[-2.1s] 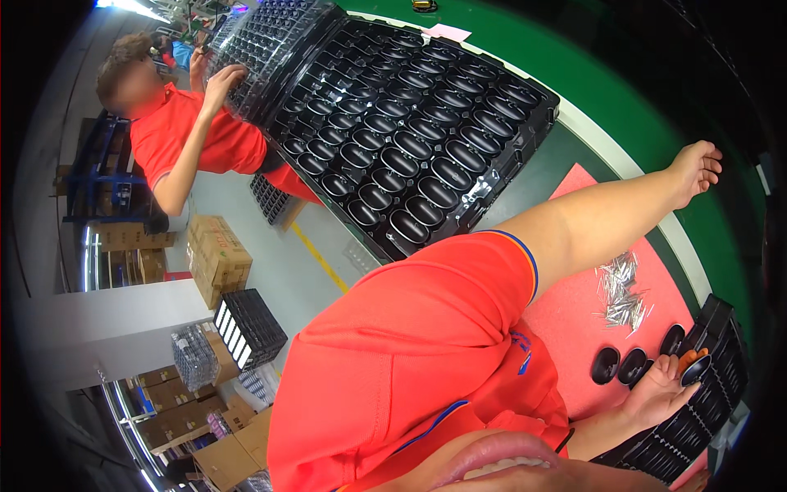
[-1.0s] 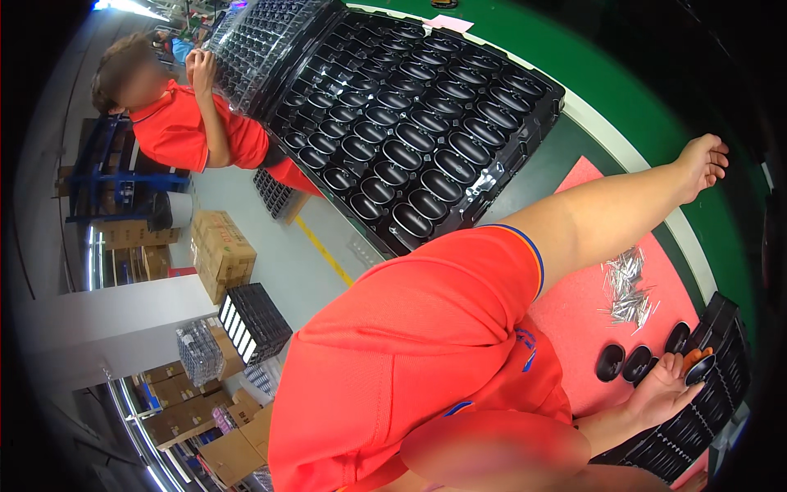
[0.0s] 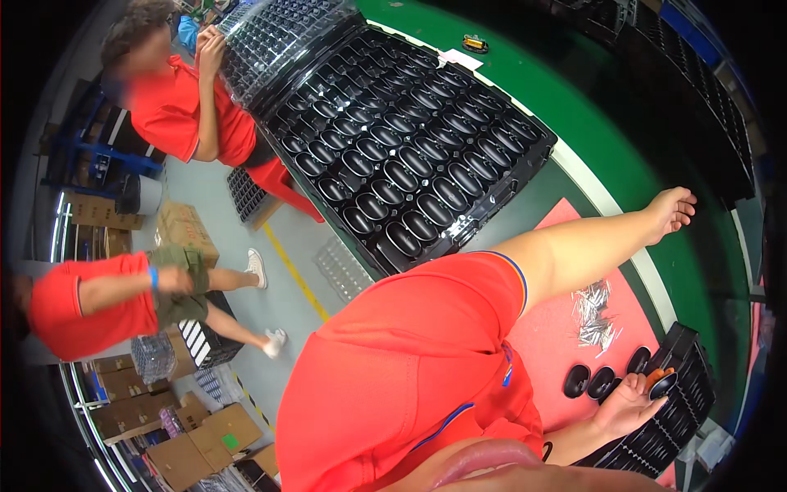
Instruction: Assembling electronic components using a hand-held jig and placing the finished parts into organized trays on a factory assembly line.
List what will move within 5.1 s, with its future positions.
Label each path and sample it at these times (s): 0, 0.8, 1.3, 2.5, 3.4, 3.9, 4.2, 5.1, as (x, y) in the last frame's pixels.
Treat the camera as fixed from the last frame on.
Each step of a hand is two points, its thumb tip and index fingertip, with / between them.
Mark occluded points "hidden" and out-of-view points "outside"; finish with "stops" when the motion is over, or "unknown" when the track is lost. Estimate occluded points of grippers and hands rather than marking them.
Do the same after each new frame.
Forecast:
black case insert with yellow battery: (475, 44) (475, 44) (475, 44) (475, 44) (678, 167) (689, 386) (678, 387) (675, 395)
left hand: (685, 192)/(691, 203) (686, 195)/(692, 206) (686, 194)/(691, 205) (623, 116)/(626, 101) (664, 126)/(660, 113) (675, 330)/(679, 323) (664, 351)/(668, 345) (660, 360)/(666, 350)
right hand: (663, 397)/(669, 366) (662, 400)/(669, 369) (663, 399)/(669, 370) (659, 408)/(669, 380) (658, 395)/(664, 374) (660, 388)/(669, 375) (653, 381)/(668, 377) (651, 375)/(663, 376)

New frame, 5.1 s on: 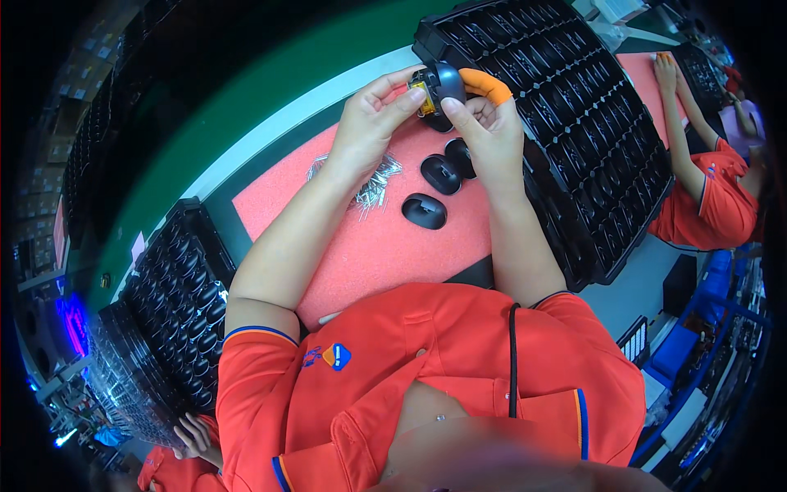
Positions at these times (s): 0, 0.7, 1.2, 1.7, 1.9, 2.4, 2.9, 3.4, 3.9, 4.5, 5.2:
black oval case shell: (448, 85) (347, 48) (280, 68) (291, 61) stops
black case insert with yellow battery: (425, 93) (338, 52) (268, 70) (279, 62) stops
black oval case shell: (440, 173) (440, 173) (440, 173) (440, 173) (443, 174) (411, 128) (416, 118) (450, 98) (451, 91) stops
left hand: (422, 89)/(424, 71) (342, 50)/(326, 30) (275, 63)/(259, 56) (422, 140)/(415, 125) (428, 173)/(419, 154) (399, 117)/(389, 110) (401, 106)/(388, 100) (387, 81)/(382, 80) (371, 63)/(367, 64) (376, 64)/(374, 66) (215, 52)/(214, 30)
right hand: (446, 101)/(463, 75) (458, 99)/(460, 76) (464, 93)/(456, 74) (478, 86)/(464, 70) (481, 89)/(467, 72) (461, 92)/(452, 72) (436, 108)/(430, 94) (477, 88)/(450, 82) (481, 82)/(454, 82) (485, 83)/(459, 81) (482, 83)/(454, 86)

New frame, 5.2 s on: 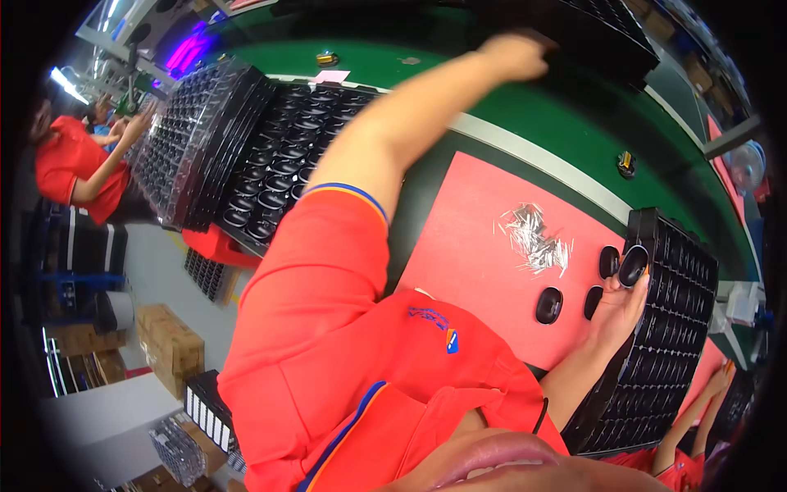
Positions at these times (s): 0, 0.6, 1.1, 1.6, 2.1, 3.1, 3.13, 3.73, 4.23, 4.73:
black oval case shell: (633, 266) (624, 258) (637, 262) (641, 261) (637, 258) (635, 258) (635, 258) (636, 259) (635, 255) (624, 185)
black case insert with yellow battery: (326, 58) (365, 34) (661, 210) (641, 250) (639, 256) (639, 256) (639, 256) (639, 254) (641, 254) (629, 188)
left hand: (541, 60)/(552, 47) (367, 38)/(357, 32) (622, 167)/(629, 163) (626, 238)/(631, 230) (626, 246)/(629, 238) (625, 250)/(627, 238) (625, 250)/(626, 238) (624, 250)/(626, 238) (624, 248)/(630, 233) (613, 170)/(614, 149)
right hand: (648, 277)/(634, 261) (639, 268)/(628, 256) (638, 272)/(645, 255) (632, 270)/(647, 261) (629, 268)/(643, 259) (624, 264)/(640, 259) (624, 264)/(639, 259) (620, 264)/(641, 264) (619, 263)/(638, 258) (646, 279)/(656, 267)

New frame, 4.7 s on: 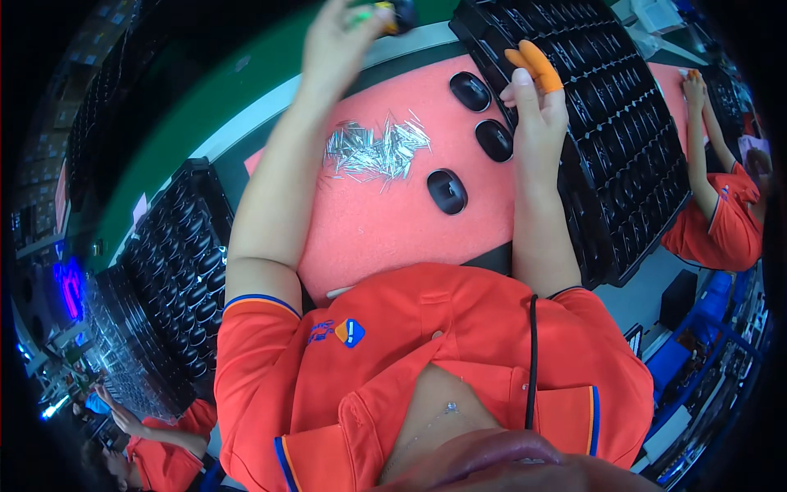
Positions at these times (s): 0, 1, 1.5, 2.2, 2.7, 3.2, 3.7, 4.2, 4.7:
black oval case shell: (402, 15) (328, 18) stops
black case insert with yellow battery: (385, 17) (315, 17) stops
black oval case shell: (494, 139) (494, 139) (483, 139) (469, 90) (473, 89) (455, 97) stops
left hand: (379, 15)/outside (469, 115)/(465, 104) (472, 121)/(463, 110) (447, 77)/(435, 71) (438, 51)/(430, 48) outside/(370, 8) stops
right hand: (521, 72)/(522, 50) (519, 73)/(506, 58) (516, 73)/(508, 58) (509, 75)/(500, 55) (495, 77)/(475, 75) (473, 82)/(455, 82) (471, 83)/(459, 92) stops

